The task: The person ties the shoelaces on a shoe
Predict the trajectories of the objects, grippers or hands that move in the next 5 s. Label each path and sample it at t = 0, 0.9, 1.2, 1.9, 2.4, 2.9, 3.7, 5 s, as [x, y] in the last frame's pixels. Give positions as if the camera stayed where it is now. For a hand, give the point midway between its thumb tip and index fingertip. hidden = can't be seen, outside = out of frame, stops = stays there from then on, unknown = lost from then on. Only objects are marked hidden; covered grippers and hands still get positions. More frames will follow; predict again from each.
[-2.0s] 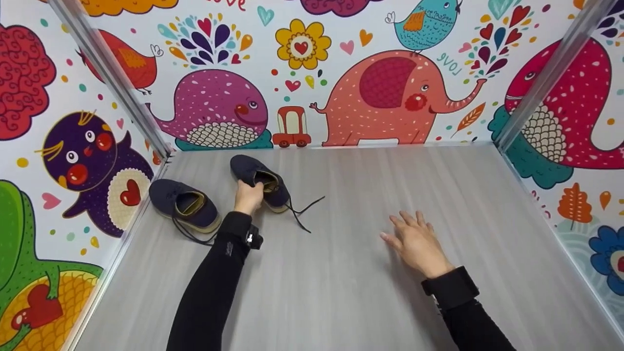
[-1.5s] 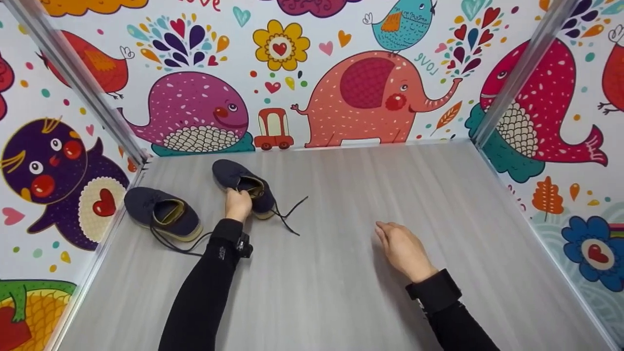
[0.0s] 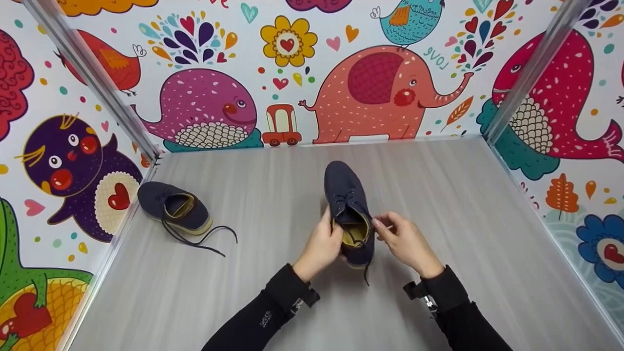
navy shoe with yellow lining: [349, 213] [345, 236] stops
dark shoelace: [351, 207] [360, 228] [357, 228] [346, 222] [359, 222] [368, 229] [352, 215] [344, 218]
left hand: [337, 215] [339, 234] [342, 235] [345, 171] [377, 179] [345, 196] [322, 231] [317, 214]
right hand: [371, 227] [374, 238] [376, 240] [388, 242] [391, 242] [394, 239] [351, 201] [367, 240]

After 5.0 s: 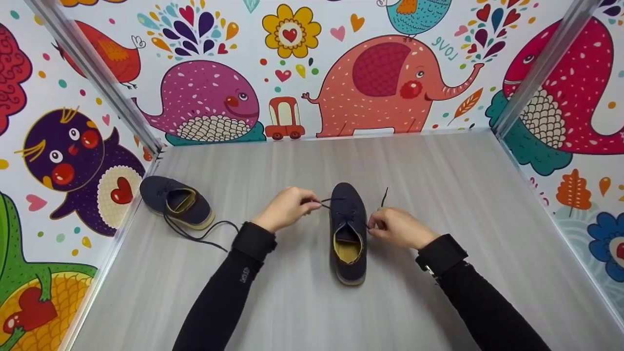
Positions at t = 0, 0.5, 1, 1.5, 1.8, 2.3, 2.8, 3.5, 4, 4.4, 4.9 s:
dark shoelace: [347, 214] [349, 217] [358, 220] [357, 210] [349, 211] [347, 212] [350, 216] [353, 219] [349, 220] stops
left hand: [320, 210] [324, 222] [335, 223] [344, 217] [344, 215] [343, 214] [342, 218] [331, 218] [327, 224] [327, 225] [317, 230]
right hand: [371, 236] [401, 225] [434, 238] [378, 231] [355, 221] [350, 218] [359, 226] [405, 227] [376, 227] [373, 228] [392, 238]

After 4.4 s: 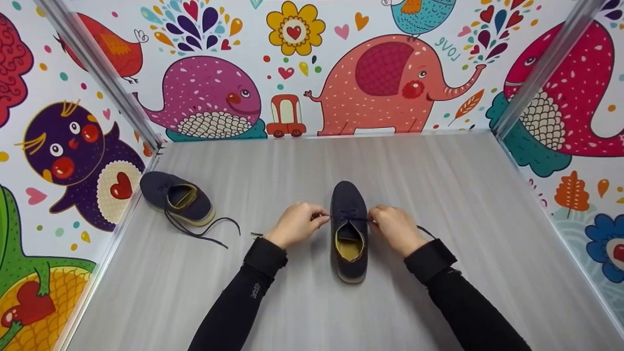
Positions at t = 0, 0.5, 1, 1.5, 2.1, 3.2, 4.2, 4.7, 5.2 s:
dark shoelace: [350, 218] [350, 222] [350, 222] [350, 219] [350, 218] [348, 212] [331, 210] [334, 212] [342, 216]
left hand: [328, 223] [318, 227] [322, 226] [322, 179] [325, 203] [340, 215] [327, 211] [329, 222] [331, 247]
right hand: [375, 226] [393, 237] [387, 241] [387, 241] [387, 241] [363, 171] [340, 226] [347, 223] [355, 220]

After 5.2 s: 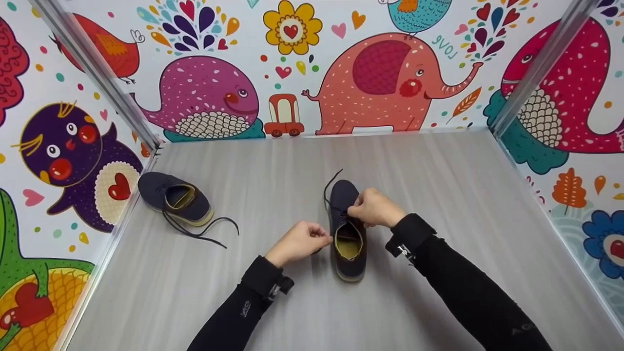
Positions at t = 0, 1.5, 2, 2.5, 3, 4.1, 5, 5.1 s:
left hand: [330, 246] [329, 224] [344, 236] [330, 221] [336, 219] [349, 233] [341, 228] [342, 229]
right hand: [354, 219] [349, 212] [349, 212] [350, 212] [351, 211] [349, 208] [358, 234] [360, 237]

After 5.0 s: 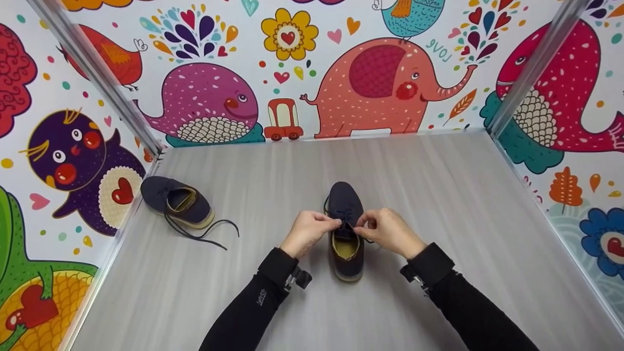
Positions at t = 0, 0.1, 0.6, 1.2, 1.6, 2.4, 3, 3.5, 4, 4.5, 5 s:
dark shoelace: [346, 223] [347, 223] [348, 223] [345, 218] [342, 218] [343, 218] [343, 220] [344, 220] [343, 217] stops
left hand: [339, 228] [339, 229] [338, 230] [340, 230] [338, 230] [340, 230] [340, 230] [339, 228] [338, 226] [341, 214] [338, 214]
right hand: [356, 234] [357, 237] [362, 236] [352, 222] [346, 222] [348, 225] [351, 226] [352, 223] [349, 216] stops

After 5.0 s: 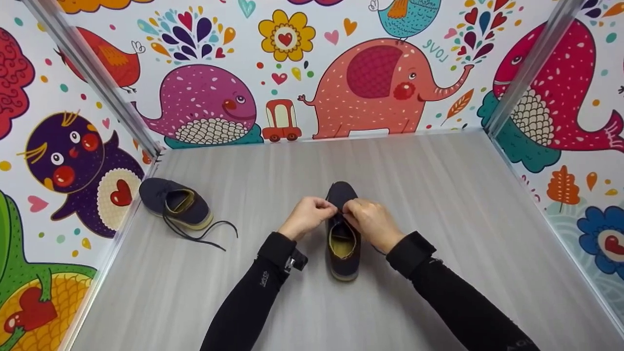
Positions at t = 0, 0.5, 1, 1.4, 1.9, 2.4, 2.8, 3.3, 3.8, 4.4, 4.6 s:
left hand: [336, 215] [334, 215] [331, 214] [329, 217] [331, 218] [333, 220] [319, 218] [318, 220] [324, 215] [317, 217] [314, 220]
right hand: [344, 218] [334, 232] [354, 221] [357, 222] [352, 223] [353, 224] [369, 219] [367, 223] [362, 222] [368, 221] [371, 219]

